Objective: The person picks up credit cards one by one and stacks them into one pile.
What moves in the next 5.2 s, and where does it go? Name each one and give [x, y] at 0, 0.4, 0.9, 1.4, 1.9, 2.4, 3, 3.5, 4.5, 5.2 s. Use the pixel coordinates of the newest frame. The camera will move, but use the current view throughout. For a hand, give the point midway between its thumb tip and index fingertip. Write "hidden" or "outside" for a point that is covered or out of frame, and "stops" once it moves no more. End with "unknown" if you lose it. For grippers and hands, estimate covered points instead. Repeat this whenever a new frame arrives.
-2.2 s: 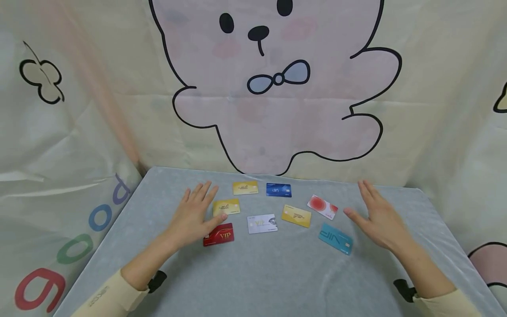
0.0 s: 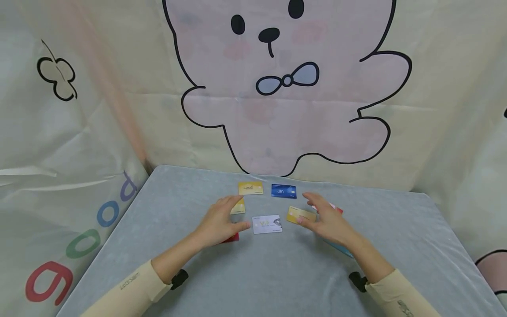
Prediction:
left hand: [250, 211] [253, 213] [254, 214] [257, 218] [258, 223] [258, 226] [259, 227] [259, 227] [261, 224] [264, 224]
right hand: [305, 208] [299, 210] [292, 213] [286, 217] [282, 221] [282, 224] [281, 226] [281, 225] [283, 222] [287, 224]

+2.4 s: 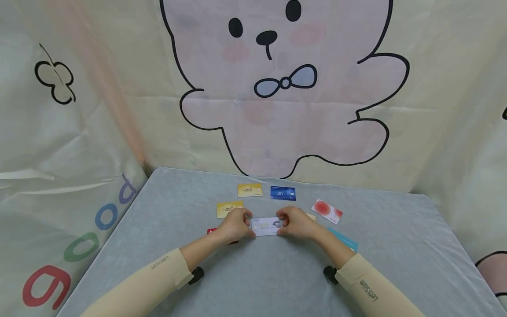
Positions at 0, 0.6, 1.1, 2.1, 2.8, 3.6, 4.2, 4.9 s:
white VIP card: [266, 226] [266, 227] [266, 227] [267, 226] [271, 227] [276, 233] [279, 246] [280, 260]
left hand: [257, 228] [258, 229] [258, 229] [260, 226] [263, 226] [267, 229] [271, 241] [271, 255]
right hand: [280, 226] [279, 228] [280, 227] [282, 224] [286, 226] [292, 231] [294, 243] [294, 259]

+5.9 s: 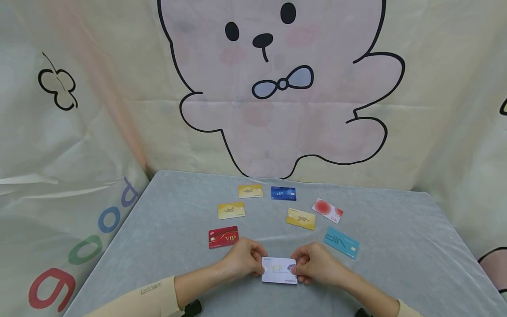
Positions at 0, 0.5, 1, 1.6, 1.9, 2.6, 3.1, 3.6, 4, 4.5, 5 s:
left hand: [271, 267] [272, 270] [271, 273] [272, 272] [271, 274] [269, 273] [263, 259] [256, 247] [247, 238] [236, 232] [222, 228]
right hand: [294, 271] [295, 275] [294, 278] [293, 277] [294, 277] [295, 277] [295, 267] [291, 253] [287, 246] [278, 240] [268, 233]

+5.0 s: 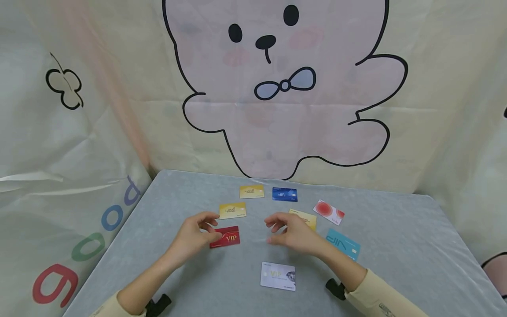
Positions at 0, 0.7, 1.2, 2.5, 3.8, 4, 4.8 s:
dark red VIP card: [225, 237] [225, 237] [225, 237] [219, 235] [216, 235] stops
left hand: [223, 227] [216, 230] [217, 234] [216, 240] [212, 240] stops
right hand: [269, 233] [255, 232] [247, 231] [238, 234] stops

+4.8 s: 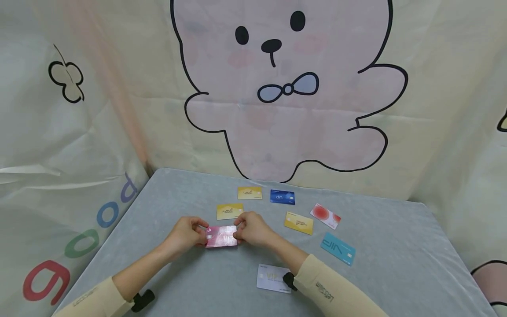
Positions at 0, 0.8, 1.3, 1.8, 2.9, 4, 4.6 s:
dark red VIP card: [221, 236] [226, 239] [233, 242] [240, 246] [262, 253] [276, 266] [277, 273]
left hand: [210, 237] [215, 239] [221, 240] [228, 244] [254, 248] [268, 262] [267, 270]
right hand: [236, 234] [241, 237] [248, 239] [254, 242] [276, 250] [290, 266] [291, 272]

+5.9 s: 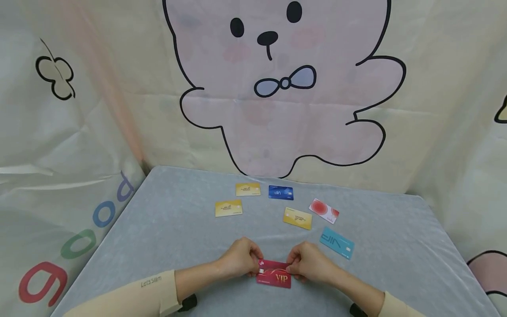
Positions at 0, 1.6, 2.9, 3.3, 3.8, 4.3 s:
left hand: [264, 270] [265, 269] [284, 250] [295, 245] [308, 239] [320, 236]
right hand: [290, 272] [290, 273] [318, 255] [331, 254] [348, 248] [361, 243]

